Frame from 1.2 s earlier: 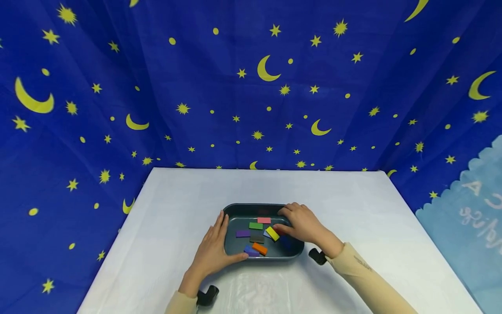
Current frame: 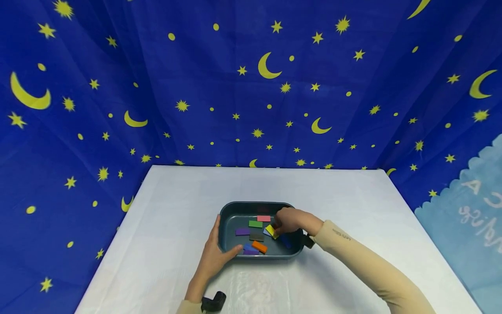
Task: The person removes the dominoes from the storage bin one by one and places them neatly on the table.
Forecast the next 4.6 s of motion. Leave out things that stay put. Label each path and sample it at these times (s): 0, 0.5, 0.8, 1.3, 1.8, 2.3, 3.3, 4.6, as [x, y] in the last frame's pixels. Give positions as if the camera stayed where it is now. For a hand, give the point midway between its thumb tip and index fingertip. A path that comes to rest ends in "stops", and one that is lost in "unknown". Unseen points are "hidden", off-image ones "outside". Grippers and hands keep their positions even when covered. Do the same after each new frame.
yellow domino: [271, 231] [270, 231] [267, 232] [266, 227] [276, 213] [301, 203] [310, 222] [310, 225]
right hand: [275, 233] [270, 235] [269, 235] [267, 229] [275, 217] [299, 203] [309, 220] [312, 223]

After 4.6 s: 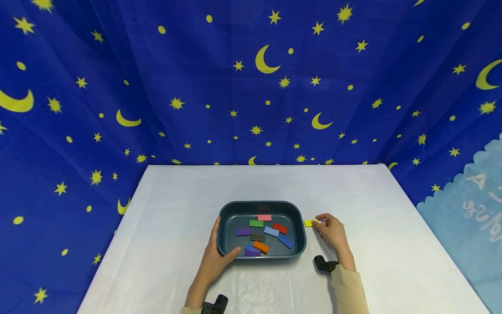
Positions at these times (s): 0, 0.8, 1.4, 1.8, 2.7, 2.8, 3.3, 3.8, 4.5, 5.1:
right hand: [314, 221] [314, 222] [310, 210] [278, 201] [242, 231] [242, 231] [241, 233] stops

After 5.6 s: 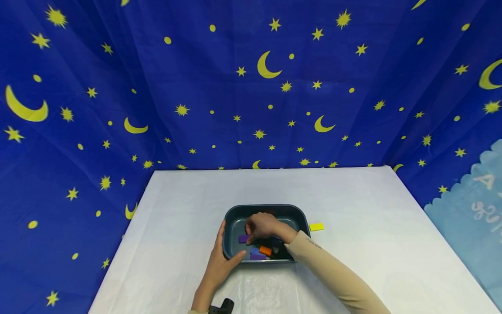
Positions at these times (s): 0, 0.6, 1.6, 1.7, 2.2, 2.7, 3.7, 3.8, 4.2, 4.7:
purple domino: [245, 239] [244, 237] [263, 222] [265, 221] [283, 209] [309, 200] [330, 215] [331, 217] [331, 220] [331, 223]
right hand: [247, 240] [246, 237] [260, 221] [263, 219] [280, 205] [310, 197] [331, 211] [332, 213] [332, 216] [332, 219]

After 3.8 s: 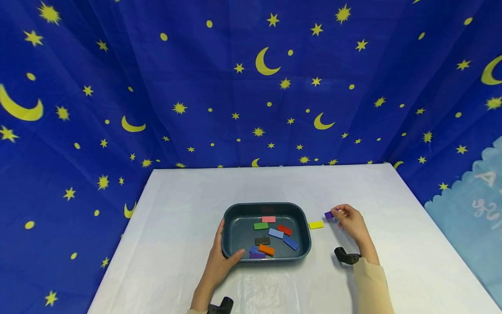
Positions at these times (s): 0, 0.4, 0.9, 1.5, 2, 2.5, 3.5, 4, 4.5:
right hand: [331, 211] [331, 214] [332, 216] [335, 218] [336, 220] [336, 219] [283, 206] [261, 224] [258, 226]

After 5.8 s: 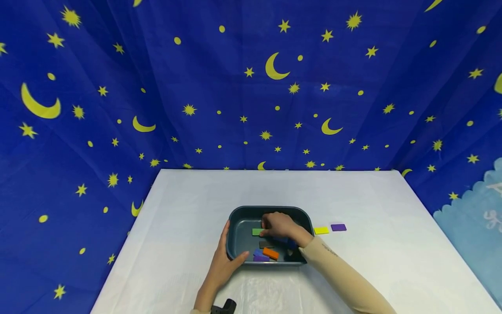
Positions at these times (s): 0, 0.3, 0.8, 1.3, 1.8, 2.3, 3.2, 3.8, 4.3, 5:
green domino: [258, 232] [258, 233] [257, 235] [257, 232] [264, 227] [283, 216] [334, 210] [348, 220] [352, 223] [354, 225]
right hand: [260, 233] [260, 233] [259, 235] [260, 232] [266, 225] [283, 214] [335, 206] [350, 214] [354, 218] [359, 225]

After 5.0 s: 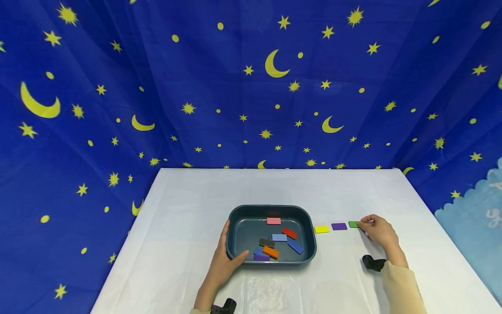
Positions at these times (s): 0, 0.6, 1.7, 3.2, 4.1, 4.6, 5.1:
right hand: [360, 224] [360, 223] [314, 212] [265, 238] [264, 244] stops

